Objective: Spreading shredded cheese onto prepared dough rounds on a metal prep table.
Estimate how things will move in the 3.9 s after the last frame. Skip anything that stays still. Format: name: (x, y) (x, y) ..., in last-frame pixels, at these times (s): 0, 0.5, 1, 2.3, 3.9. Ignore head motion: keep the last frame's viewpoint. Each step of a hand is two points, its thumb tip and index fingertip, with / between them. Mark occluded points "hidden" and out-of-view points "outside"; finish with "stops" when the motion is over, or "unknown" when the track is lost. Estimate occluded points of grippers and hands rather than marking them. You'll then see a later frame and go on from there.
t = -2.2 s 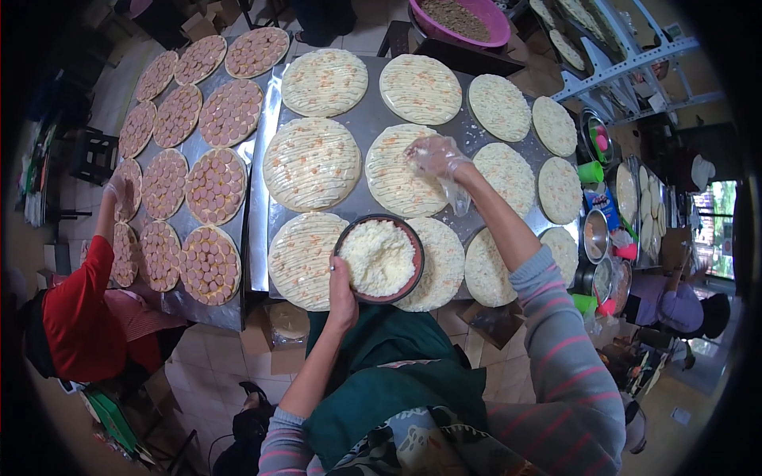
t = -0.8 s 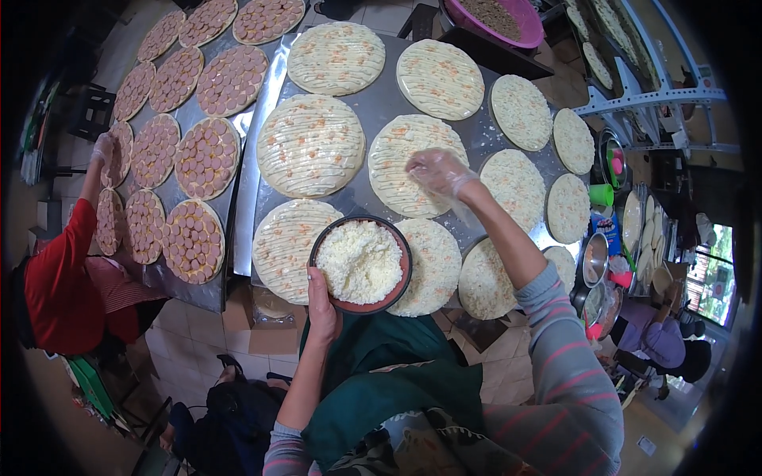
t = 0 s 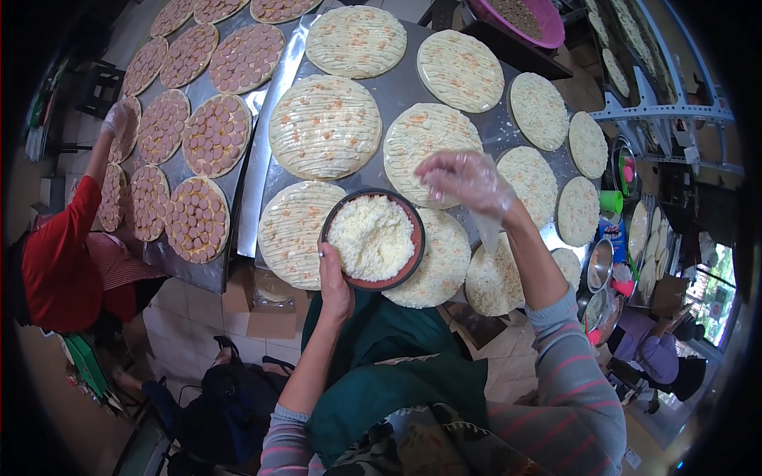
dark-rimmed bowl of shredded cheese: (373, 239) (397, 216) (375, 234) (403, 224) (391, 228)
left hand: (321, 247)/(337, 228) (348, 225)/(360, 208) (323, 245)/(341, 225) (355, 234)/(368, 218) (346, 244)/(354, 226)
right hand: (424, 182)/(417, 181) (425, 200)/(420, 197) (470, 125)/(466, 125) (403, 247)/(398, 228) (402, 248)/(393, 236)

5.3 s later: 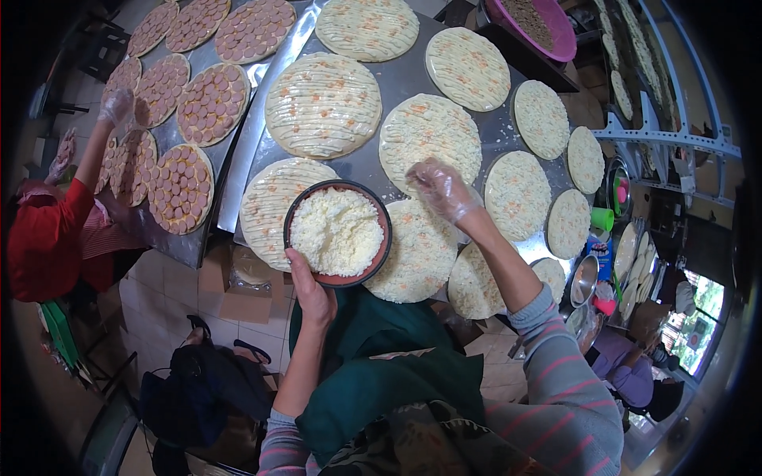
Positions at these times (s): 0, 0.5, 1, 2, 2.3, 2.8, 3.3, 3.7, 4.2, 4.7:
dark-rimmed bowl of shredded cheese: (337, 232) (370, 211) (375, 204) (340, 226) (338, 227) (325, 226) (310, 199) (343, 180) (413, 155) (433, 135)
left hand: (289, 250)/(305, 226) (320, 229)/(332, 208) (327, 218)/(342, 198) (289, 244)/(306, 221) (286, 245)/(303, 220) (270, 239)/(293, 216) (253, 205)/(278, 190) (286, 173)/(313, 165) (363, 138)/(380, 138) (386, 121)/(399, 121)
right hand: (419, 180)/(413, 176) (358, 249)/(356, 220) (387, 211)/(383, 205) (438, 103)/(435, 100) (442, 104)/(436, 101) (428, 116)/(424, 112) (394, 139)/(384, 133) (339, 205)/(325, 181) (402, 167)/(398, 155) (488, 61)/(484, 60)

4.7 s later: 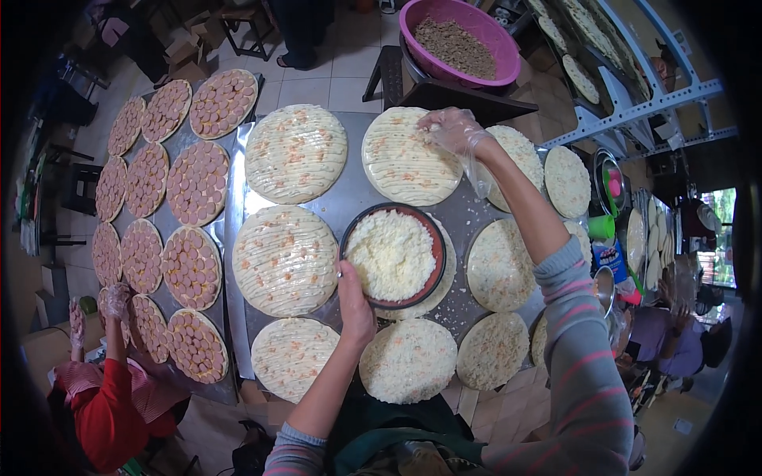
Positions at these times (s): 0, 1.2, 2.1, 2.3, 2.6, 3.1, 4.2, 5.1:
dark-rimmed bowl of shredded cheese: (393, 255) (387, 248) (371, 257) (364, 276) (362, 287) (363, 272) (382, 254) (380, 277)
left hand: (341, 265)/(357, 249) (332, 263)/(349, 245) (323, 270)/(339, 253) (310, 293)/(331, 269) (307, 303)/(330, 278) (311, 289)/(325, 269) (330, 266)/(346, 250) (323, 289)/(339, 266)
right hand: (425, 138)/(421, 137) (371, 275)/(359, 255) (397, 128)/(392, 126) (412, 108)/(409, 108) (390, 116)/(385, 115) (376, 171)/(373, 172) (428, 162)/(425, 161) (449, 145)/(444, 143)

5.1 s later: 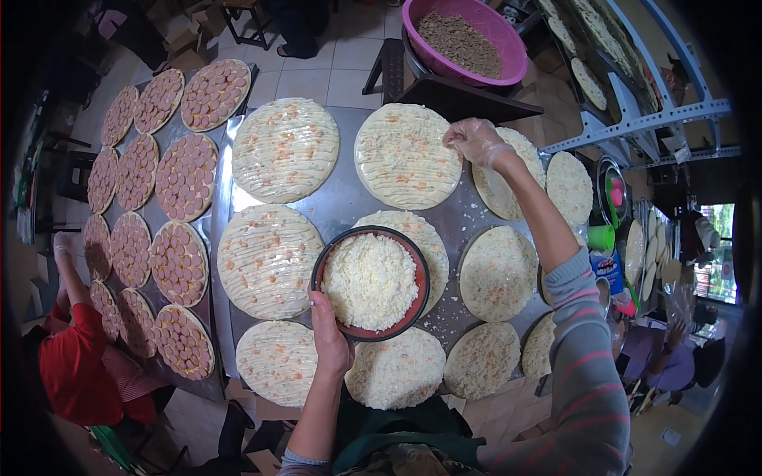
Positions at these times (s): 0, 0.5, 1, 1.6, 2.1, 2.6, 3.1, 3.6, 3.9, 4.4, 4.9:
dark-rimmed bowl of shredded cheese: (370, 283) (368, 282) (373, 270) (397, 263) (378, 263) (372, 277) (377, 270) (395, 265) (371, 271) (360, 281) (381, 268)
left hand: (309, 295)/(328, 269) (311, 294)/(329, 270) (313, 284)/(331, 262) (347, 268)/(359, 250) (326, 271)/(343, 253) (316, 287)/(332, 267) (322, 278)/(339, 258) (342, 270)/(353, 251) (317, 281)/(335, 262) (302, 293)/(321, 269) (326, 277)/(347, 260)
right hand: (451, 145)/(446, 143) (450, 147)/(444, 149) (440, 170)/(432, 168) (377, 275)/(369, 262) (404, 191)/(399, 191) (447, 151)/(445, 149) (402, 231)/(395, 224) (368, 269)/(361, 259) (408, 192)/(403, 191) (405, 177)/(399, 176) (356, 285)/(348, 266)

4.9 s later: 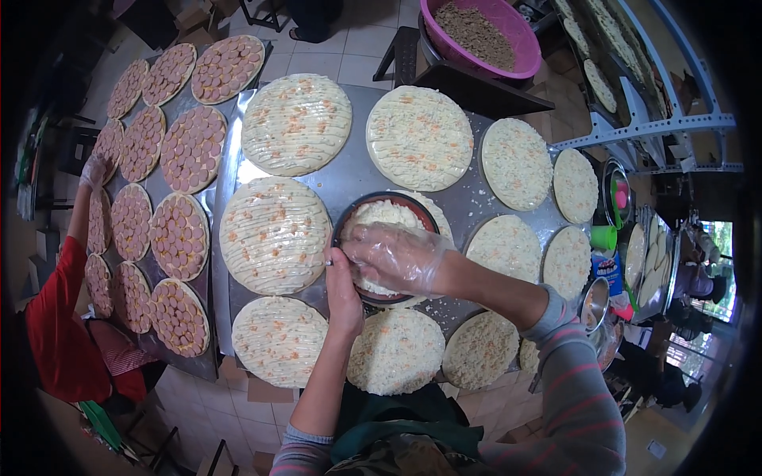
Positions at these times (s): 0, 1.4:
dark-rimmed bowl of shredded cheese: (387, 248) (354, 254)
left hand: (331, 253)/(353, 238) (301, 264)/(319, 243)
right hand: (362, 262)/(354, 242) (375, 148)/(370, 144)

